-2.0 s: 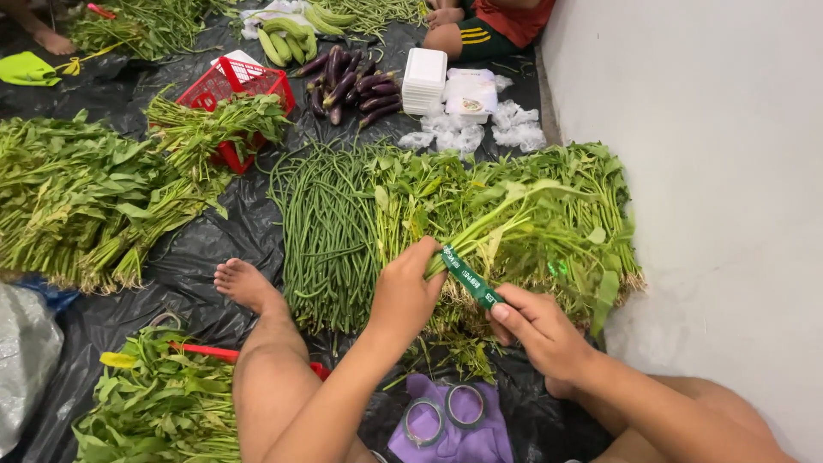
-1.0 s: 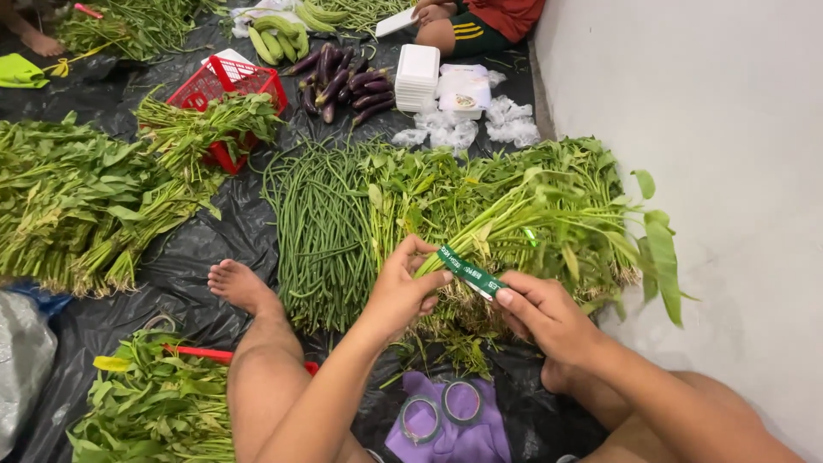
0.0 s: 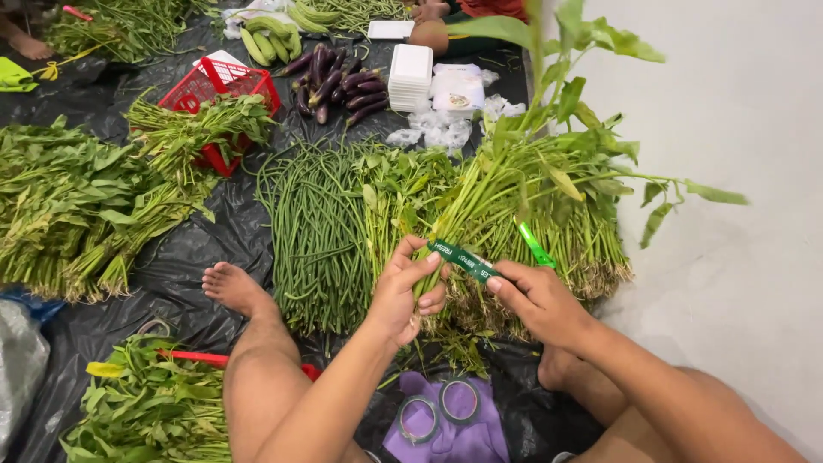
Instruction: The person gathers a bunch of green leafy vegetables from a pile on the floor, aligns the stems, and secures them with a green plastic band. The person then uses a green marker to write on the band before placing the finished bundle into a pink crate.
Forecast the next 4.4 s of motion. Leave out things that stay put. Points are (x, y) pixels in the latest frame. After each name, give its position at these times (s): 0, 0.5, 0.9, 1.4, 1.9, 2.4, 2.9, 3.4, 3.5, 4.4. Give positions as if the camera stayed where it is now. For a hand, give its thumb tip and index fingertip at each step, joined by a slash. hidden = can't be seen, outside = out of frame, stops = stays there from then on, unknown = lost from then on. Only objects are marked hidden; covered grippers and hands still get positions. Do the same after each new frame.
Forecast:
bunch of leafy green stems: (508, 177) (526, 189) (546, 191) (533, 199) (512, 194) (484, 197) (480, 190) (487, 187) (492, 185) (494, 193)
roll of green printed tape: (489, 274) (488, 277) (492, 287) (488, 287) (498, 286) (510, 255) stops
left hand: (433, 255)/(424, 244) (450, 267)/(445, 255) (467, 278)/(465, 268) (470, 286)/(456, 268) (456, 273)/(457, 264) (449, 259)/(465, 271) (462, 269)/(465, 272) (463, 283)/(468, 282) (464, 291)/(468, 290) (465, 277)/(475, 288)
right hand: (494, 279)/(495, 300) (496, 285)/(482, 263) (505, 291)/(494, 265) (495, 288)/(489, 263) (506, 288)/(489, 247) (510, 255)/(519, 219) (504, 254)/(504, 229) (509, 250)/(514, 221) (509, 248)/(515, 220) (500, 250)/(498, 239)

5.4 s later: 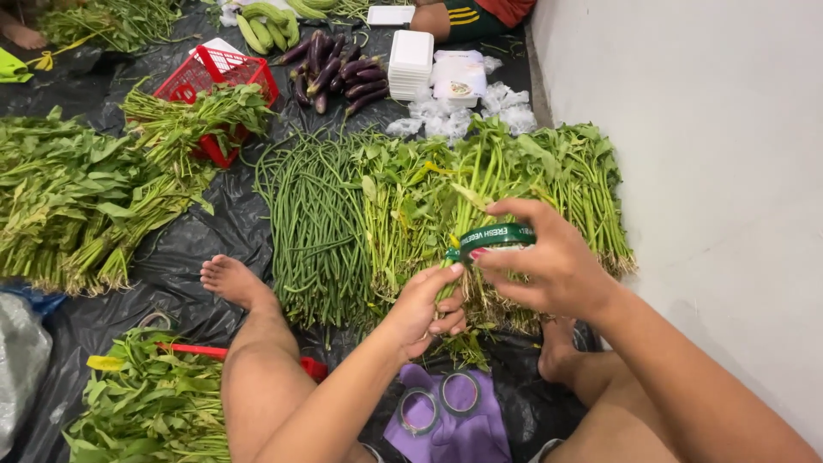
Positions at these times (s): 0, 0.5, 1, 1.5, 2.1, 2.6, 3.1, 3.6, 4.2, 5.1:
bunch of leafy green stems: (482, 190) (468, 200) (453, 197) (453, 199) (451, 195) (444, 189) (451, 186) (447, 183) (451, 182) (438, 194)
roll of green printed tape: (498, 243) (492, 249) (491, 229) (483, 246) (477, 245) (469, 237) (474, 238) (480, 235) (485, 241) (462, 258)
left hand: (457, 267)/(470, 275) (444, 251)/(466, 263) (441, 253)/(463, 262) (447, 264)/(462, 274) (442, 258)/(454, 268) (437, 245)/(453, 257) (441, 250)/(457, 257) (441, 243)/(455, 259) (445, 261)/(456, 263) (455, 269)/(456, 265)
right hand: (492, 268)/(480, 261) (478, 254)/(487, 263) (461, 268)/(451, 272) (455, 270)/(458, 278) (451, 284)/(435, 279) (459, 263)/(443, 264) (456, 265)/(444, 274) (451, 279)/(436, 288) (443, 293)/(432, 290) (469, 281)/(446, 274)

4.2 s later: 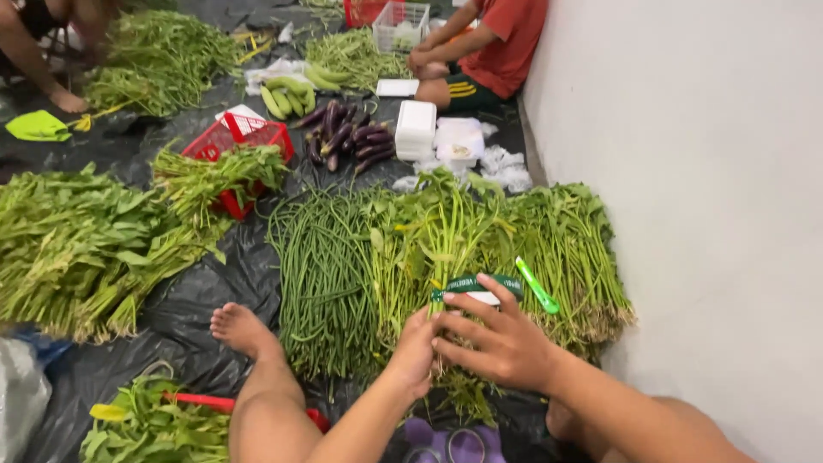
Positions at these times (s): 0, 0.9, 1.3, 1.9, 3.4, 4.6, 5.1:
bunch of leafy green stems: (450, 235) (438, 247) (439, 245) (443, 244) (449, 243) (441, 237) (437, 239)
roll of green printed tape: (482, 291) (461, 307) (463, 306) (464, 306) (466, 309) (477, 311) (481, 302)
left hand: (446, 310)/(456, 312) (455, 318)/(456, 314) (456, 317)/(454, 318) (460, 315)/(460, 314) (460, 318)/(460, 316) (454, 313)/(450, 312) (451, 310)/(443, 298)
right hand: (443, 341)/(433, 338) (468, 329)/(446, 322) (467, 333)/(444, 322) (469, 330)/(441, 316) (472, 333)/(454, 315) (475, 325)/(474, 289) (479, 309)/(480, 281)

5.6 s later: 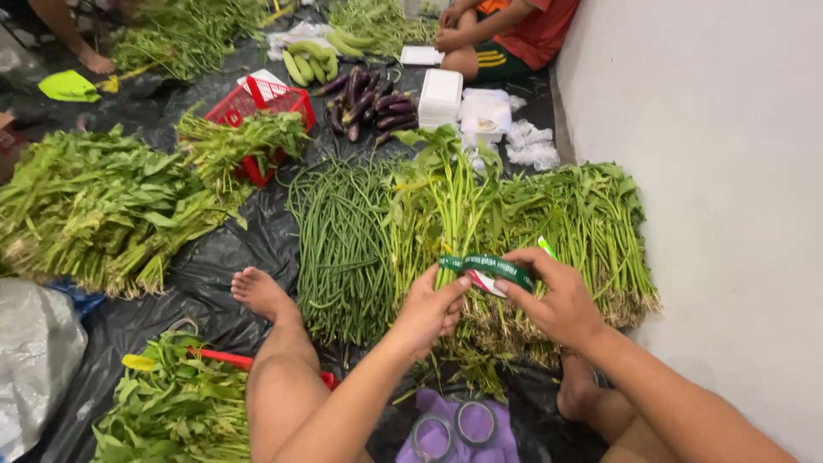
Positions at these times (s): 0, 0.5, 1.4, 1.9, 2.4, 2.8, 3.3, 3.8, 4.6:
bunch of leafy green stems: (457, 206) (464, 200) (468, 201) (461, 203) (465, 209) (468, 207) (470, 215) (484, 206) (515, 208)
roll of green printed tape: (498, 274) (506, 275) (510, 279) (507, 277) (508, 281) (508, 280) (526, 285) (540, 284) (532, 322)
left hand: (468, 281)/(453, 269) (469, 284)/(444, 264) (466, 282)/(471, 265) (462, 284)/(461, 258) (466, 285)/(468, 261) (463, 286)/(465, 259) (463, 297)/(478, 274) (462, 306)/(483, 277) (486, 323)/(491, 284)
right hand: (501, 284)/(502, 258) (515, 279)/(511, 255) (521, 287)/(515, 263) (514, 288)/(509, 266) (516, 290)/(509, 270) (516, 289)/(511, 267) (532, 285)/(532, 256) (565, 298)/(564, 257) (523, 319)/(504, 271)

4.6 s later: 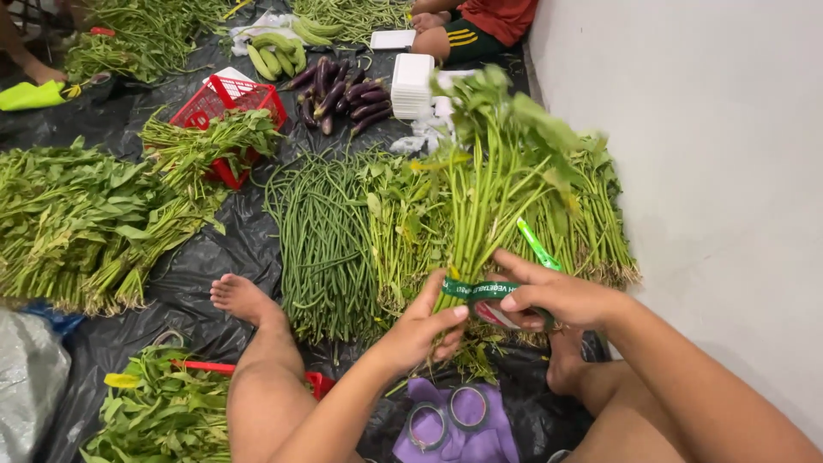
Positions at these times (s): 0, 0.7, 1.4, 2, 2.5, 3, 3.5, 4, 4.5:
bunch of leafy green stems: (489, 193) (467, 220) (450, 201) (458, 200) (461, 218) (438, 224) (437, 215) (429, 212) (436, 215)
roll of green printed tape: (512, 306) (514, 270) (515, 278) (494, 284) (452, 290) (427, 291) (431, 284) (421, 289) (426, 294)
bright green utility knife: (539, 247) (539, 247) (539, 247) (539, 247) (539, 247) (539, 247) (519, 228) (525, 229) (538, 192)
left hand: (465, 311)/(469, 271) (448, 281)/(465, 292) (425, 277)/(448, 277) (442, 295)/(446, 306) (431, 276)/(430, 299) (412, 273)/(408, 292) (409, 272)/(410, 275) (414, 286)/(410, 280) (422, 290)/(416, 278)
right hand: (502, 304)/(483, 257) (518, 278)/(513, 241) (505, 295)/(512, 270) (501, 307)/(505, 287) (483, 306)/(482, 277) (541, 257)/(538, 254) (541, 279)/(536, 262) (553, 250)/(554, 252) (557, 209)/(556, 199)

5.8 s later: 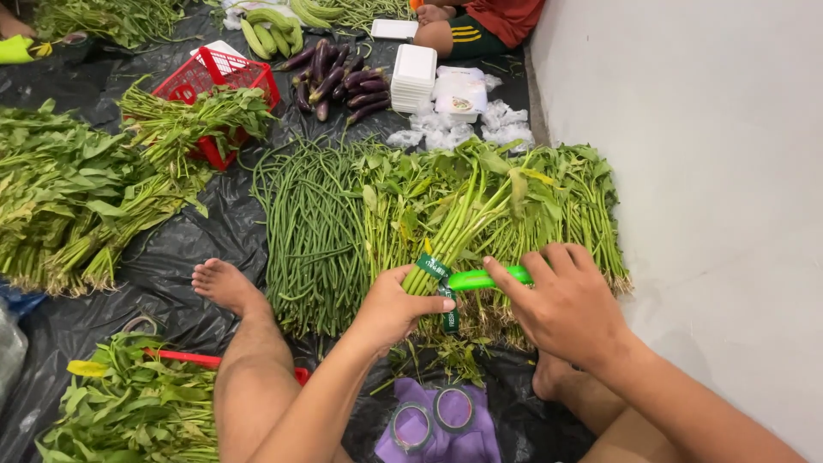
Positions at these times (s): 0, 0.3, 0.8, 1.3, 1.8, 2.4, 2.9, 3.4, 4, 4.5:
bunch of leafy green stems: (465, 216) (466, 217) (459, 213) (459, 217) (447, 213) (510, 226) (547, 279) (553, 266) (577, 246) (558, 275)
roll of green printed tape: (449, 310) (449, 309) (446, 305) (448, 311) (450, 307) (462, 330) (461, 340) (437, 334) (423, 226) (426, 229)
bright green utility knife: (490, 278) (491, 277) (504, 269) (499, 262) (549, 200) (531, 222) (516, 241) stops
left hand: (447, 302)/(440, 288) (446, 302)/(439, 290) (445, 299)/(435, 288) (447, 304)/(437, 290) (449, 296)/(434, 286) (469, 333)/(466, 313) (458, 353)/(461, 324) (445, 340)/(446, 313) (421, 254)/(433, 234) (471, 284)/(475, 257)
right hand: (513, 286)/(484, 256) (514, 285)/(486, 255) (532, 273)/(502, 249) (522, 266)/(499, 245) (558, 212)/(553, 191) (476, 311)/(462, 270) (466, 323)/(464, 294) (506, 274)/(503, 265) (543, 264)/(539, 236) (496, 273)/(492, 270)

